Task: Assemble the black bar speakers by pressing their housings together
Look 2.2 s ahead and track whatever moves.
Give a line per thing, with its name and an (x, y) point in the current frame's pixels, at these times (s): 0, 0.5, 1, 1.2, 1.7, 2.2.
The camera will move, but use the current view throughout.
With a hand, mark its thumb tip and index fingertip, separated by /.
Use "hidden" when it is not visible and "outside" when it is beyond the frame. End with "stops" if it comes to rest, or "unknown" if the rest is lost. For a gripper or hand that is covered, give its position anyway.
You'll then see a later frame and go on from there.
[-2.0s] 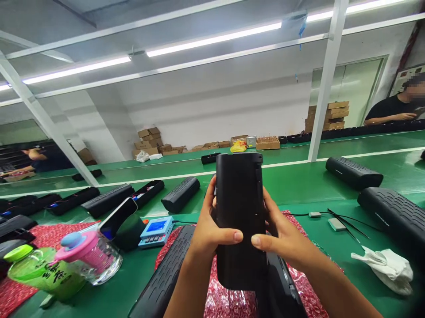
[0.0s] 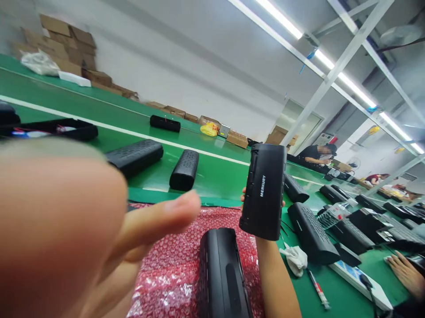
black bar speaker: (264, 191) (228, 176) (235, 178) stops
black bar speaker: (223, 278) (223, 278) (223, 278) (220, 281) (212, 296) (220, 296)
right hand: (276, 196)/(251, 187) (231, 165)/(226, 168) unknown

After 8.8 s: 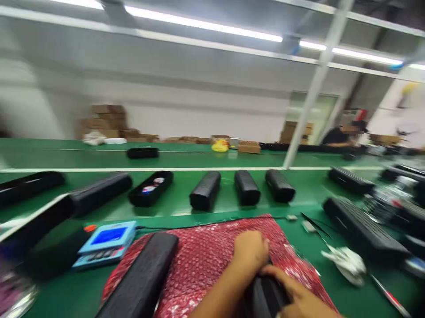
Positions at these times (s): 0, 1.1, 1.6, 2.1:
black bar speaker: (267, 293) (266, 290) (267, 293) (276, 296)
left hand: (266, 239)/(260, 243) (265, 235)/(262, 245) (267, 235)/(263, 245) (272, 228)/(271, 227)
right hand: outside/(261, 279) outside/(260, 274) outside/(259, 275) outside/(267, 273)

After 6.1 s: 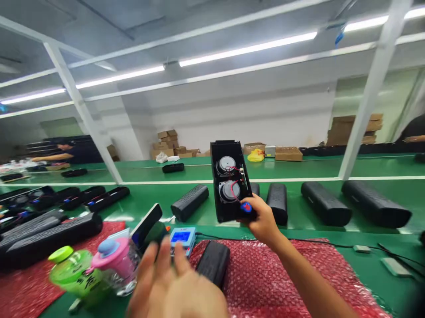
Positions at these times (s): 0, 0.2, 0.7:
black speaker housing with drivers and wires: (231, 181) (240, 195) (285, 239)
left hand: (196, 238)/(175, 217) (229, 206)/(222, 195) (276, 224)/(276, 217)
right hand: (242, 218)/(239, 204) (277, 239)/(258, 222) (322, 224)/(302, 189)

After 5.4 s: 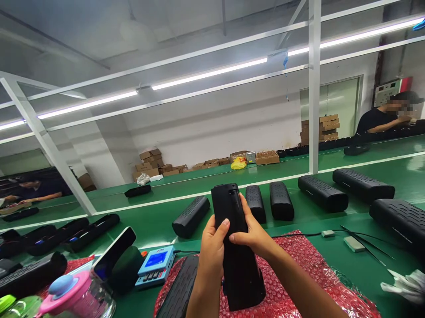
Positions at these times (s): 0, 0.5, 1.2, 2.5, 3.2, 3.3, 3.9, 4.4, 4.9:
black speaker housing with drivers and wires: (237, 246) (241, 245) (251, 243) stops
left hand: (230, 217)/(226, 207) (233, 220)/(229, 208) (254, 243)/(242, 211) stops
right hand: (231, 234)/(240, 194) (233, 239)/(241, 193) (243, 210)/(246, 191) stops

